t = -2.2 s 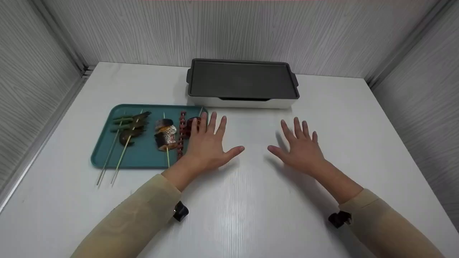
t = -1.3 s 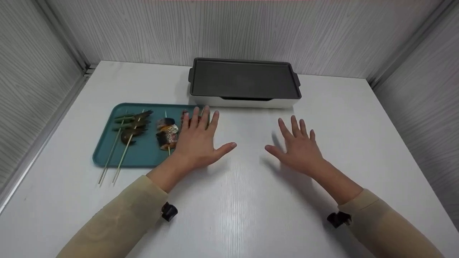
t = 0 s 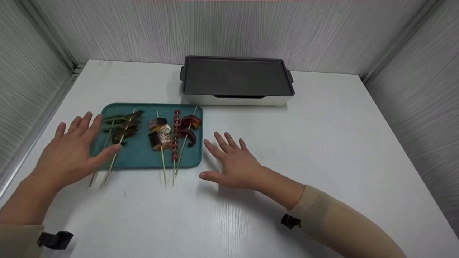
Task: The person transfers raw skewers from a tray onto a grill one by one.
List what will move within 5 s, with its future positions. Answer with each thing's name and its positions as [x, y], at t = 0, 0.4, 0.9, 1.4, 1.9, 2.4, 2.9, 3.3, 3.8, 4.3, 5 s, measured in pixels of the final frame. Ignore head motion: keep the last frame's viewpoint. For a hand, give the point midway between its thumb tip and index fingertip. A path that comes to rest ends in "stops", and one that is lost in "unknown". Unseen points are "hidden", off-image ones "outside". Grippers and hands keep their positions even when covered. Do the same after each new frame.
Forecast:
dark red octopus tentacle skewer: [189, 130] [189, 130] [189, 129] [188, 129] [187, 129] [188, 129] [184, 129] [185, 130] [183, 129] stops
left hand: [107, 129] [91, 138] [92, 143] stops

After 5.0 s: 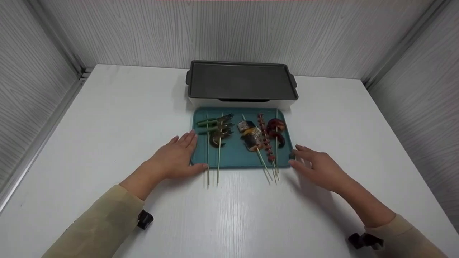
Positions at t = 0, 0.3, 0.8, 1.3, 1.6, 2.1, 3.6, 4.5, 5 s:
dark red octopus tentacle skewer: [276, 132] [276, 132] [276, 132] [276, 132] [277, 132] [278, 131] [294, 118] [295, 84] [289, 79]
right hand: [288, 152] [290, 144] [281, 152] [278, 154] [279, 155] [281, 157] [299, 151] [296, 113] [289, 103]

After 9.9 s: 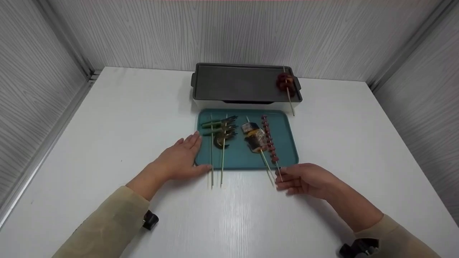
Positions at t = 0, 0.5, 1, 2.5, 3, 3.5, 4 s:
small red sausage skewer: [270, 139] [271, 139] [273, 137] [286, 105] [282, 76] [279, 73] hidden
right hand: [276, 170] [276, 168] [280, 164] [292, 140] [285, 107] [279, 98] unknown

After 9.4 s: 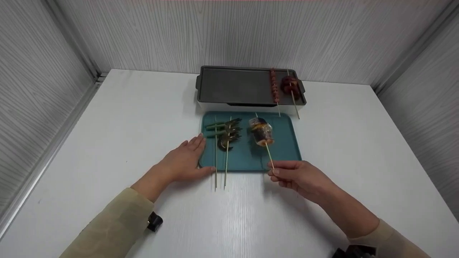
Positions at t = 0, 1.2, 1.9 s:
silver fish chunk skewer: [261, 132] [265, 82] hidden
right hand: [268, 165] [265, 113] unknown

